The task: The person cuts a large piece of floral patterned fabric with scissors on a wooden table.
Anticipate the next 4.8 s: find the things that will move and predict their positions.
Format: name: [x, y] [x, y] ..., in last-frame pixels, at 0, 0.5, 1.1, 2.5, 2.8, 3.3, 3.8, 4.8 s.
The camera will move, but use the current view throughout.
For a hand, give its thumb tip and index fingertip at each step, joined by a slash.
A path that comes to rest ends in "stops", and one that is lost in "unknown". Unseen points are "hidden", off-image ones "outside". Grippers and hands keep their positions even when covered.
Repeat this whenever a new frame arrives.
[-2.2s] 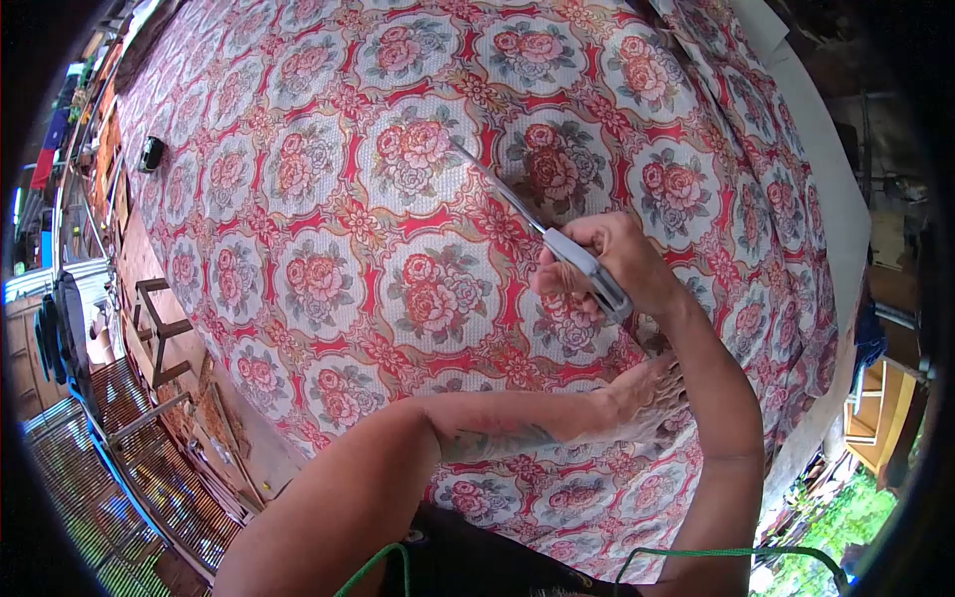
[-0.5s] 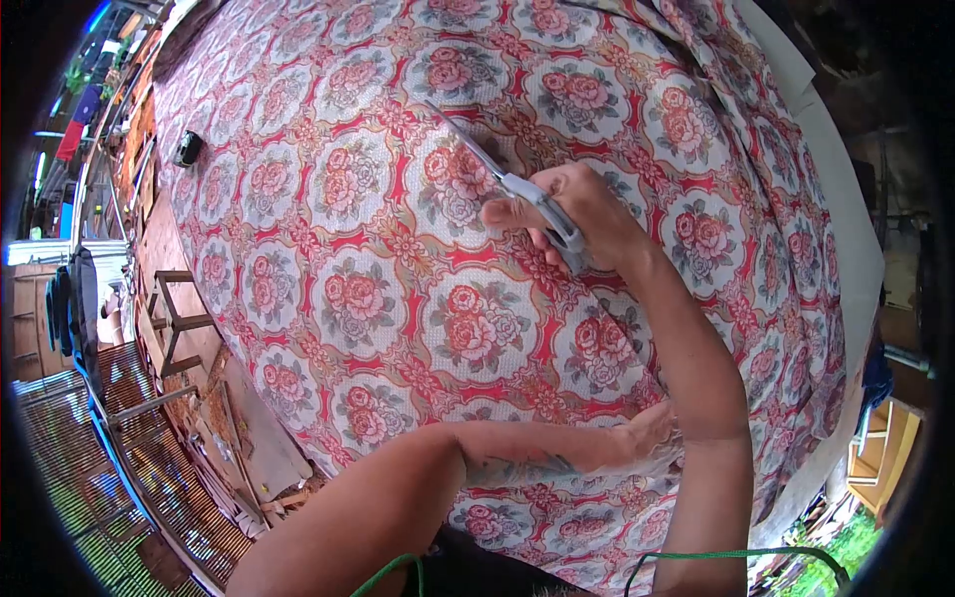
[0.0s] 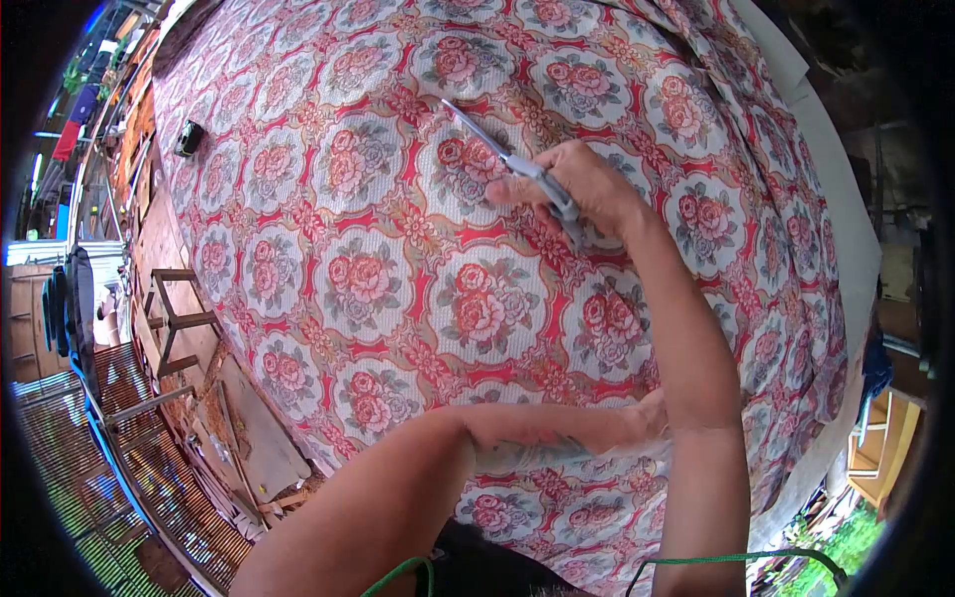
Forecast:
large scissors with grey handles: [510, 161] [502, 161] [509, 164] [487, 132] [450, 100] [450, 96] [412, 73] [387, 51]
left hand: [662, 442]/[687, 423] [610, 438]/[654, 423] unknown
right hand: [495, 198]/[536, 212] [494, 198]/[523, 200] [495, 200]/[514, 193] [476, 161]/[498, 160] [434, 132]/[461, 130] [428, 121]/[461, 127] [394, 94]/[416, 99] [369, 70]/[397, 77]

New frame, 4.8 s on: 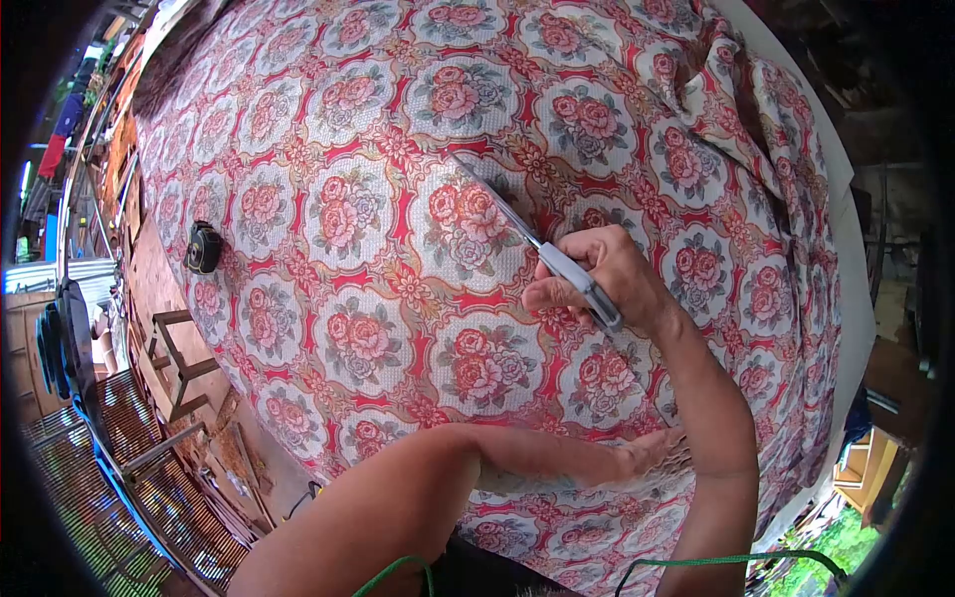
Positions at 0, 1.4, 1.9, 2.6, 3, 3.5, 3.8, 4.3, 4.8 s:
large scissors with grey handles: [540, 246] [524, 237] [526, 239] [502, 207] [498, 203] [451, 156] [461, 168] [435, 144] [420, 126]
left hand: [660, 476]/[695, 461] [627, 489]/[664, 475] [596, 421]/[641, 396] [582, 420]/[644, 366] unknown
right hand: [531, 295]/[549, 284] [514, 281]/[533, 272] [512, 287]/[530, 267] [490, 253]/[508, 235] [485, 249]/[504, 235] [436, 188]/[468, 197] [442, 202]/[472, 202] [416, 179]/[444, 174] [399, 158]/[426, 155]

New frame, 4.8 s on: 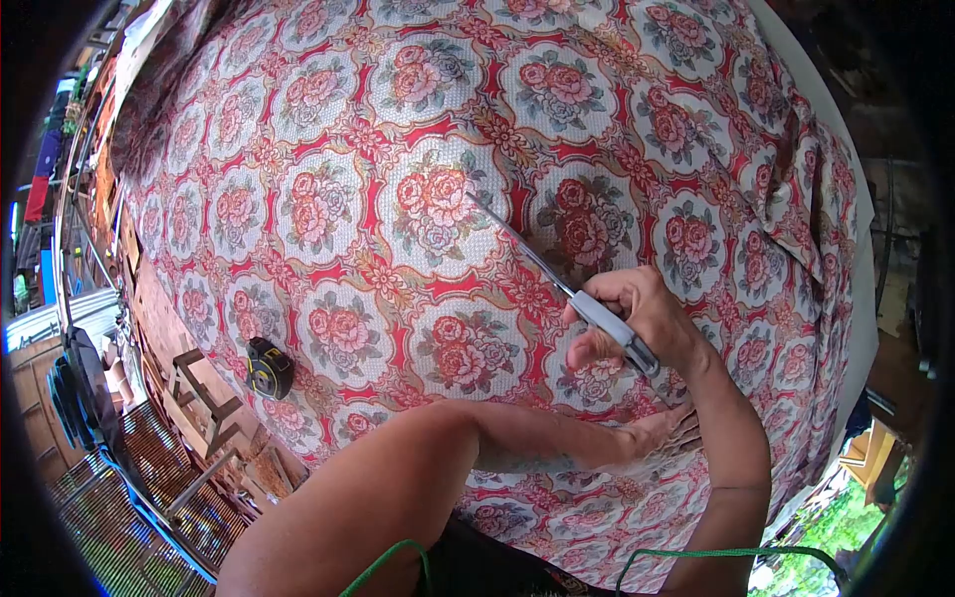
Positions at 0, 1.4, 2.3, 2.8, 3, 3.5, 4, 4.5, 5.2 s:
large scissors with grey handles: [571, 294] [512, 234] [457, 184] [456, 186] [469, 191] [464, 188] [461, 184] [436, 166] [395, 131]
left hand: [664, 456]/[700, 438] [654, 443]/[686, 435] [686, 448]/[724, 441] [618, 529]/[667, 500] [554, 483]/[595, 469] [475, 354]/[534, 341] [543, 342]/[579, 283] [540, 341]/[574, 307] [550, 346]/[591, 273]
right hand: [569, 355]/[574, 321] [502, 295]/[528, 276] [450, 239]/[473, 228] [452, 222]/[477, 216] [459, 224]/[492, 220] [450, 243]/[474, 214] [446, 223]/[471, 209] [415, 217]/[442, 191] [379, 168]/[403, 155]

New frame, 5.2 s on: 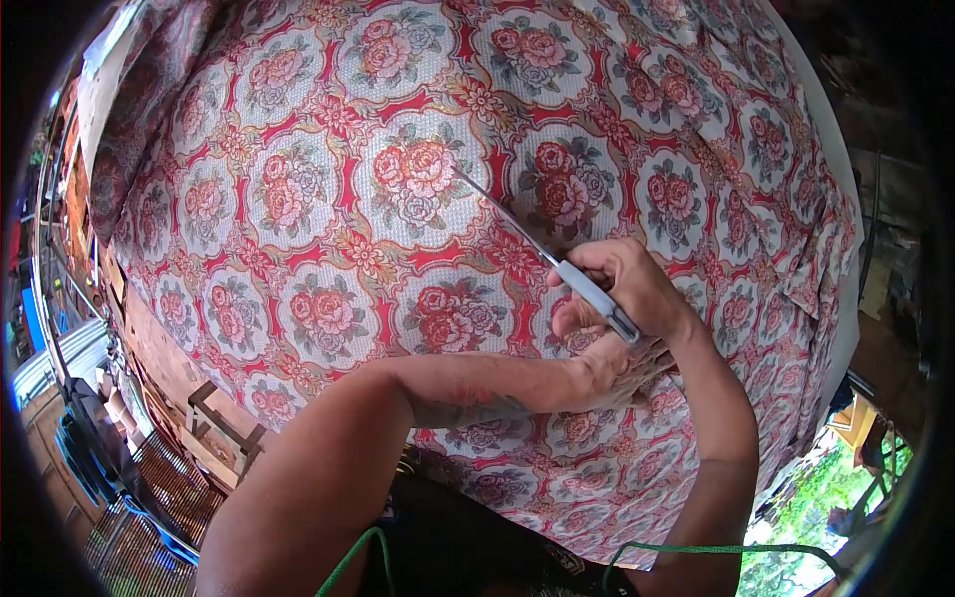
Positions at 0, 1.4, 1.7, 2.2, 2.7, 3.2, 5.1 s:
large scissors with grey handles: [558, 264] [501, 208] [449, 165] [449, 166] [438, 157] [379, 116] outside
right hand: [562, 319]/[561, 285] [487, 269]/[529, 252] [439, 216]/[466, 211] [441, 223]/[458, 202] [420, 224]/[460, 205] [358, 159]/[404, 165] outside

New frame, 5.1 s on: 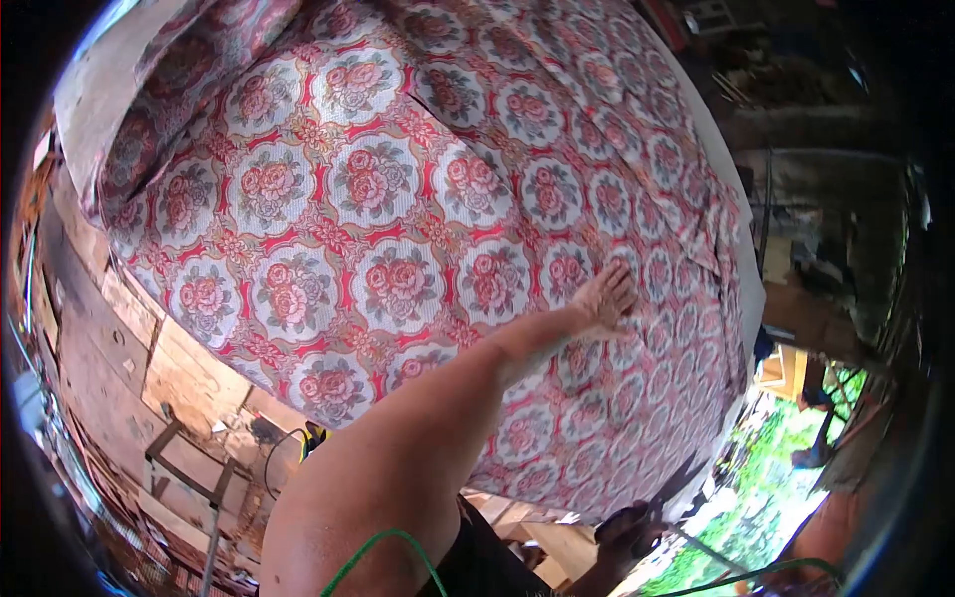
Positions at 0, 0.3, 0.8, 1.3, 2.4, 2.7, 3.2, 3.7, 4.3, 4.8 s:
large scissors with grey handles: [662, 497] [581, 541] [397, 553] [291, 523] [219, 477] [193, 447] [196, 413] [199, 405] stops
left hand: [632, 335]/[638, 292] [573, 319]/[586, 267] [215, 381]/[207, 338] [186, 345]/[195, 332] [179, 332]/[185, 321] [178, 331]/[180, 327] [181, 330]/[181, 329] [180, 330]/[179, 330] [205, 354]/[208, 345] [202, 348]/[203, 345]
right hand: [659, 523]/[636, 507] [583, 555]/[584, 539] [405, 574]/[382, 549] [285, 535]/[275, 515] [206, 486]/[205, 469] [176, 459]/[183, 452] [176, 413]/[184, 414] [178, 405]/[186, 412] stops

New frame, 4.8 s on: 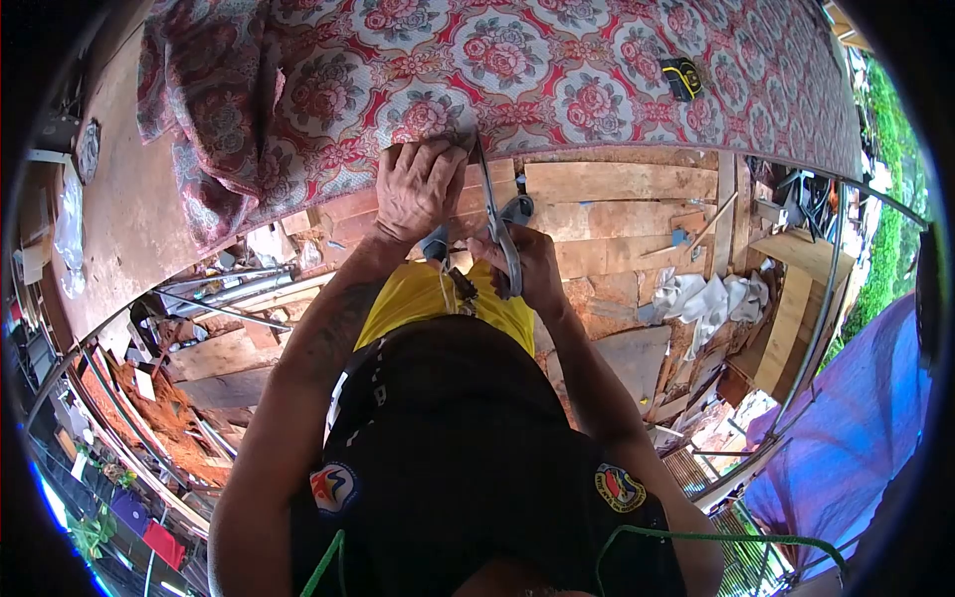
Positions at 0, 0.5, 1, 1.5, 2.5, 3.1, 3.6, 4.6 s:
large scissors with grey handles: [495, 221] [490, 198] [486, 175] [484, 162] [494, 140] [479, 119] [474, 88] [465, 52]
left hand: [458, 164]/[462, 147] [459, 165]/[461, 152] [451, 168]/[456, 154] [453, 176]/[459, 153] [485, 197]/[525, 193] [480, 181]/[515, 156] [483, 187]/[502, 180] [483, 192]/[500, 182]
right hand: [472, 244]/[479, 245] [466, 232]/[476, 229] [457, 197]/[473, 204] [457, 180]/[469, 182] [471, 157]/[483, 178] [449, 141]/[467, 143] [446, 110]/[463, 113] [448, 94]/[432, 65]

